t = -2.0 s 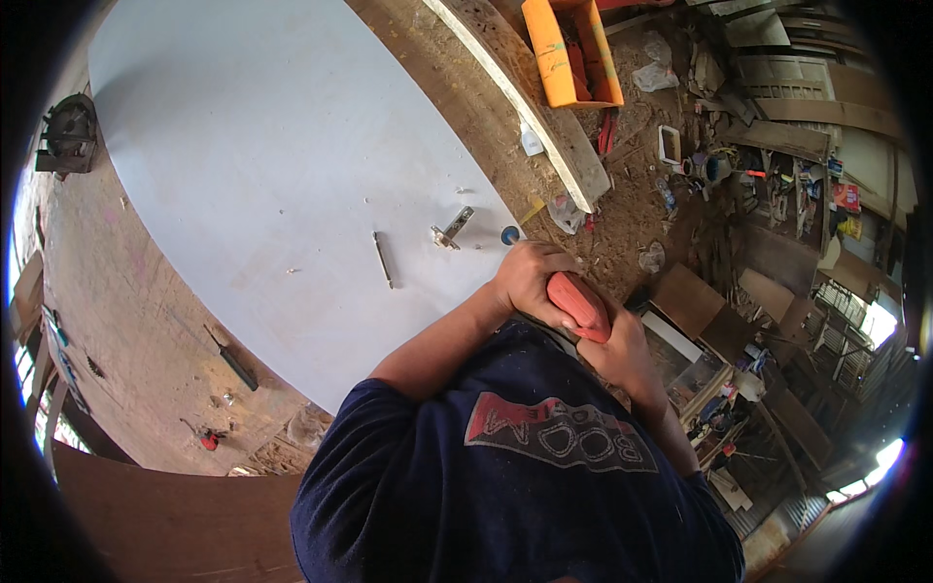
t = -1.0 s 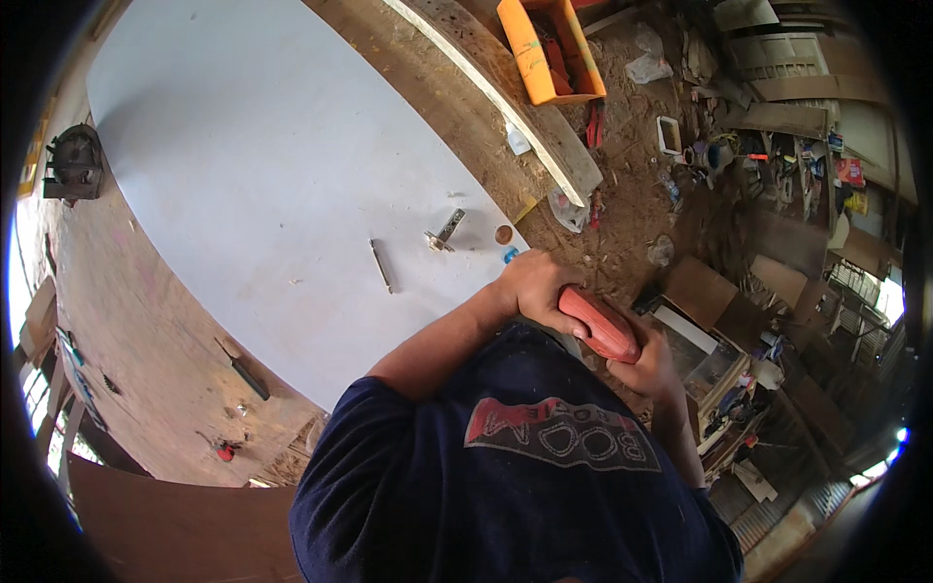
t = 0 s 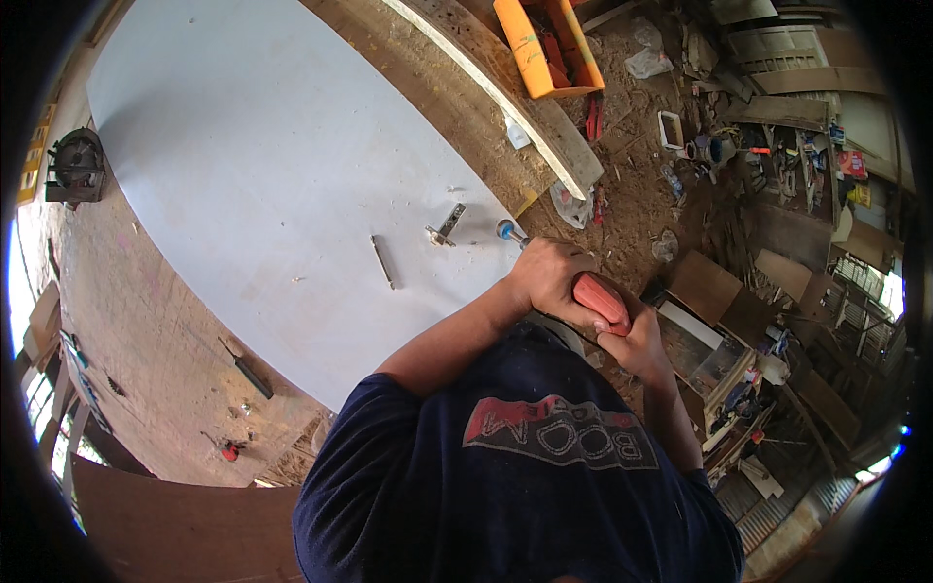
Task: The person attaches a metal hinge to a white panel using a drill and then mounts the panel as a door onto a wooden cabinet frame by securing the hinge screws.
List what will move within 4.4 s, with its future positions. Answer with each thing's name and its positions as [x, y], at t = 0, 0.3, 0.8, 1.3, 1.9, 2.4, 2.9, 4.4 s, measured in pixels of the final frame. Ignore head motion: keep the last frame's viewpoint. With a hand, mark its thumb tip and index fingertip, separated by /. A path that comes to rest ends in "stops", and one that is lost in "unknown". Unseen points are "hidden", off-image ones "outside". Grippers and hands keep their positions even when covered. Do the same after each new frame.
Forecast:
red electric drill: [598, 302] [597, 300] [594, 298] [593, 297] [589, 295] [586, 293] [570, 286] [609, 336]
blue hole-boring bit: [507, 230] [506, 230] [506, 229] [507, 230] [506, 230] [505, 229] [500, 227] [551, 283]
left hand: [592, 324]/[588, 274] [594, 323]/[586, 274] [592, 319]/[582, 273] [588, 319]/[583, 271] [584, 316]/[580, 267] [584, 315]/[577, 265] [567, 314]/[570, 252] [595, 357]/[592, 307]
right hand: [604, 327]/[598, 282] [603, 326]/[597, 280] [602, 325]/[595, 278] [596, 321]/[593, 277] [592, 321]/[591, 275] [588, 320]/[588, 270] [578, 312]/[581, 259] [624, 369]/[622, 314]

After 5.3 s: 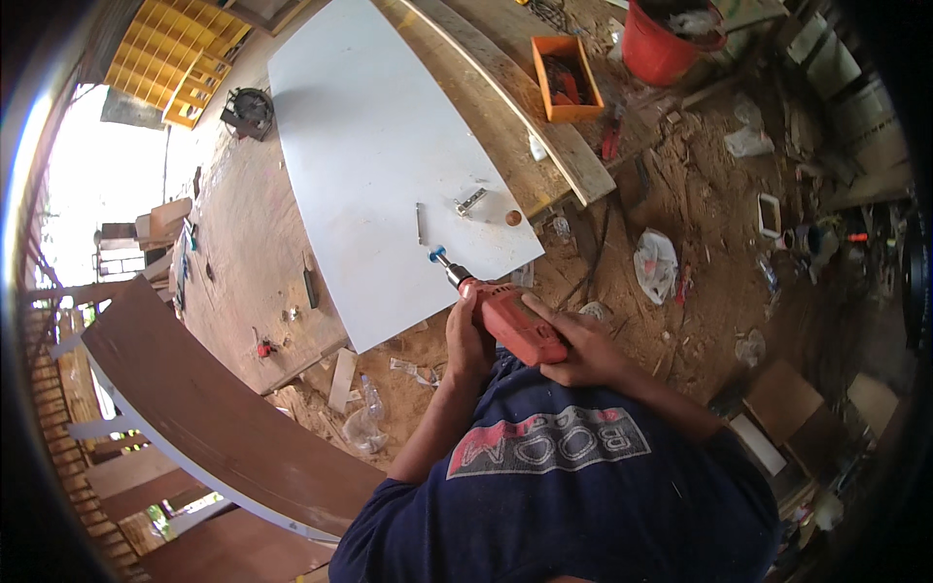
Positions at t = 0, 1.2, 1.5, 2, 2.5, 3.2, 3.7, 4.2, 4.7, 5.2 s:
red electric drill: [513, 321] [347, 330] [346, 323] [367, 291] [488, 270] [583, 240] [566, 248] [551, 254] [584, 271] [488, 237]
blue hole-boring bit: [439, 255] [298, 293] [304, 287] stops
long metal screwdriver bit: [420, 223] [420, 223] [420, 223] [420, 223] [428, 212] [419, 172] [463, 164] [472, 164] [539, 186] [456, 167]
metal cabinet hinge: [469, 203] [469, 203] [469, 203] [469, 203] [469, 203] [469, 203] [469, 203] [469, 203] [474, 202] [421, 217]
left hand: [467, 291]/[491, 285] [331, 283]/[333, 297] [330, 277]/[333, 289] [346, 267]/[349, 272] [439, 220]/[431, 220] [404, 171]/[405, 158] [469, 172]/[483, 176] [482, 168]/[499, 184] [484, 209]/[474, 199] [425, 226]/[420, 213]
right hand: [543, 366]/[528, 296] [372, 341]/[339, 308] [366, 338]/[337, 299] [384, 330]/[384, 296] [503, 329]/[507, 285] [622, 305]/[589, 242] [599, 296]/[586, 215] [572, 302]/[569, 223] [592, 324]/[608, 266] [504, 279]/[508, 216]

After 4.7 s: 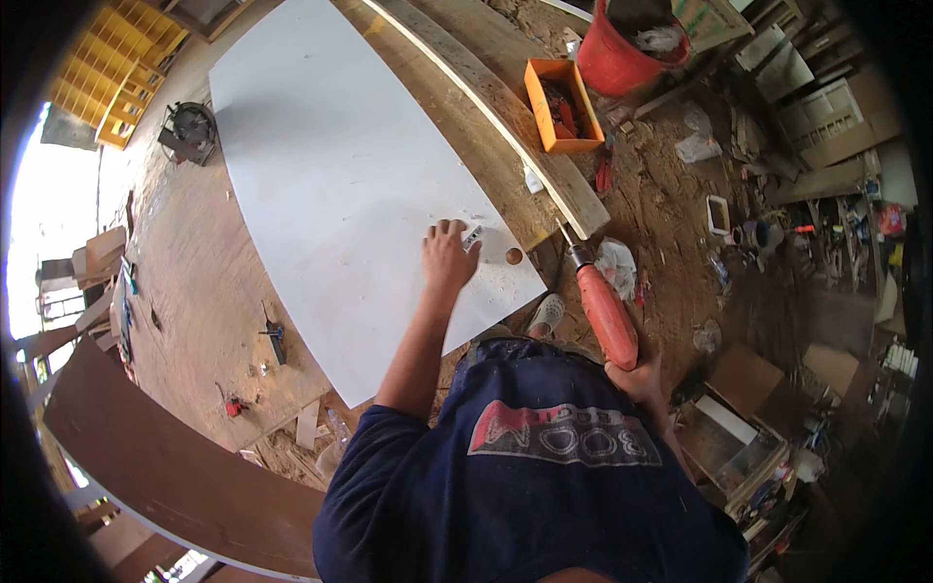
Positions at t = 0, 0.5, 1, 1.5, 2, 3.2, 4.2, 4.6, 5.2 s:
red electric drill: [606, 313] [504, 283] [424, 277] [418, 274] [418, 274] [418, 274] [422, 281] [455, 276] [581, 311]
long metal screwdriver bit: [564, 232] [466, 207] [384, 207] [383, 206] [383, 206] [383, 206] [385, 206] [415, 199] [523, 227]
metal cabinet hinge: [471, 238] [415, 258] [400, 291] [494, 274] [525, 255] [524, 254] stops
left hand: [478, 243]/[465, 232] [419, 267]/[408, 250] [408, 301]/[398, 271] [491, 286]/[492, 268] [513, 266]/[519, 246] [509, 295]/[507, 265] [422, 257]/[395, 247] [415, 237]/[426, 249] [477, 215]/[475, 211]
right hand: [611, 359]/[623, 304] [519, 323]/[524, 260] [443, 312]/[430, 255] [508, 265]/[509, 267] [562, 237]/[544, 246] [532, 232]/[551, 225] [454, 319]/[441, 281] [480, 316]/[476, 250] [587, 377]/[584, 328]

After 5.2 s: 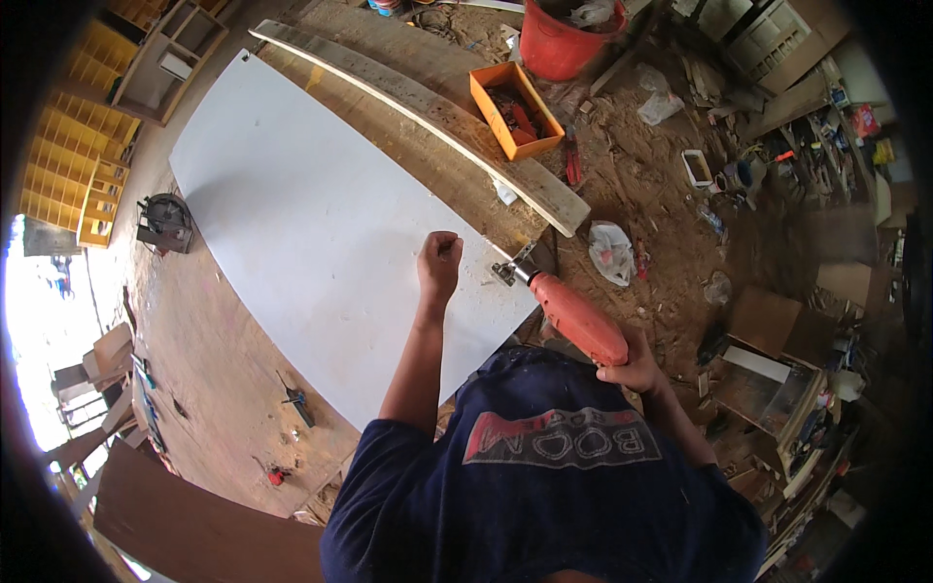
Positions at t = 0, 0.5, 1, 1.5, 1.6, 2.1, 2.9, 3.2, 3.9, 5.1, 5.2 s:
red electric drill: [577, 318] [578, 330] [588, 325] [619, 313] [618, 313] [613, 316] [598, 319] [598, 321] [587, 324] [580, 318] [580, 318]
long metal screwdriver bit: [500, 252] [467, 266] [488, 257] [539, 229] [540, 231] [535, 249] [519, 265] [520, 268] [512, 281] stops
left hand: [458, 242]/[456, 239] [429, 247]/[440, 246] [449, 240]/[464, 238] [495, 307]/[501, 280] stops
right hand: [603, 374]/[588, 327] [620, 384]/[588, 334] [615, 378]/[595, 316] [629, 373]/[620, 324] [630, 374]/[621, 323] [636, 372]/[630, 316] [631, 373]/[618, 312] [633, 375]/[618, 313] [630, 367]/[611, 315] [624, 357]/[608, 311] [625, 356]/[609, 309]

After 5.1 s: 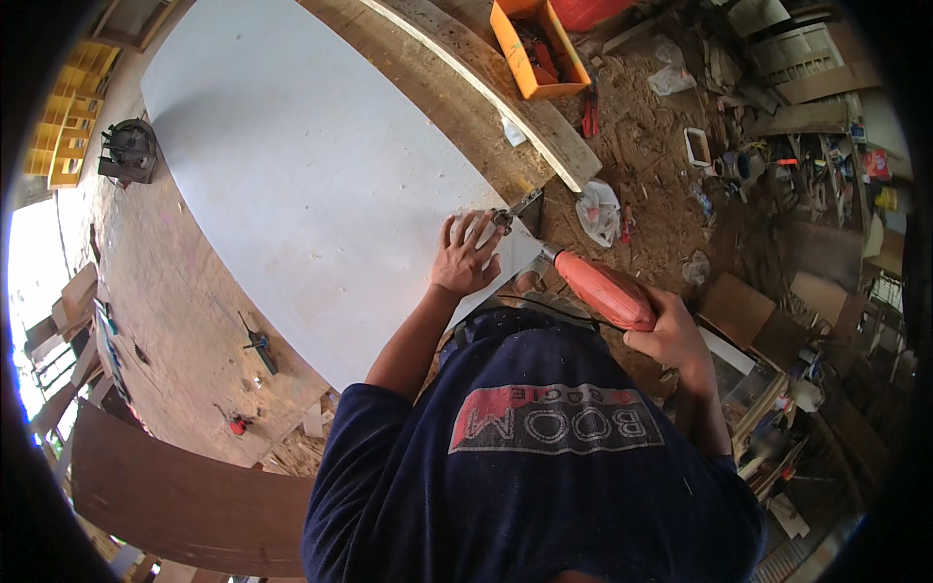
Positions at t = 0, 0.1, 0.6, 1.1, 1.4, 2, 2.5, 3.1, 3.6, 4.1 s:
red electric drill: [602, 290] [602, 290] [603, 291] [603, 289] [602, 288] [602, 286] [602, 285] [593, 276] [575, 243] [572, 239]
long metal screwdriver bit: [529, 236] [530, 236] [531, 235] [532, 235] [532, 234] [531, 232] [530, 231] [522, 228] [499, 217] [496, 214]
right hand: [631, 335]/[618, 281] [631, 335]/[620, 280] [632, 336]/[617, 279] [629, 334]/[618, 277] [629, 333]/[618, 279] [631, 331]/[617, 274] [630, 330]/[617, 276] [626, 320]/[608, 267] [612, 282]/[586, 230] [612, 276]/[587, 223]

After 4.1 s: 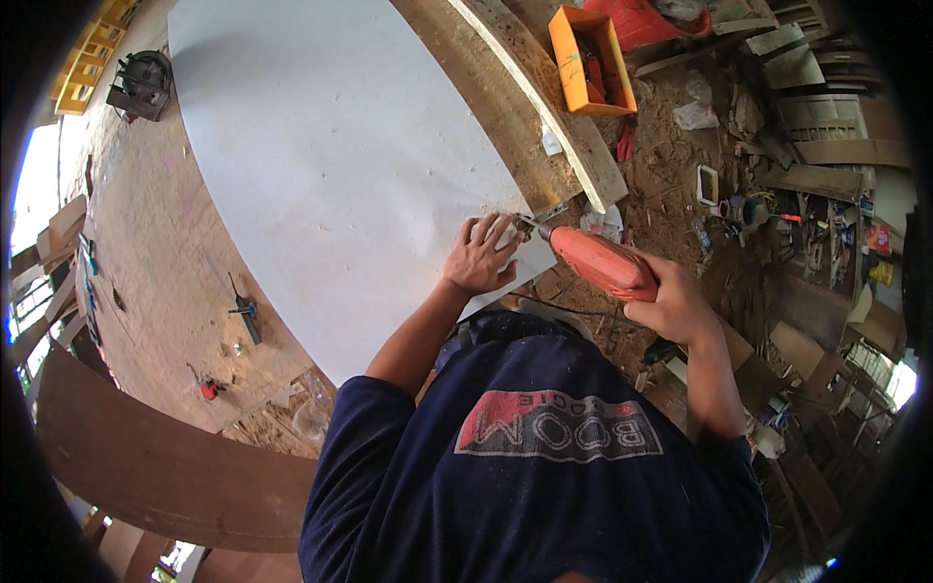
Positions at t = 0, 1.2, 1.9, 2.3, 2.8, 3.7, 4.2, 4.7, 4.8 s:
red electric drill: [601, 262] [602, 260] [603, 261] [603, 260] [602, 255] [599, 252] [598, 247] [597, 239] [596, 234]
right hand: [632, 306]/[617, 250] [632, 301]/[615, 249] [638, 304]/[618, 246] [637, 303]/[617, 245] [634, 295]/[615, 242] [631, 289]/[614, 244] [627, 286]/[612, 238] [608, 274]/[610, 224] [609, 266]/[610, 221]

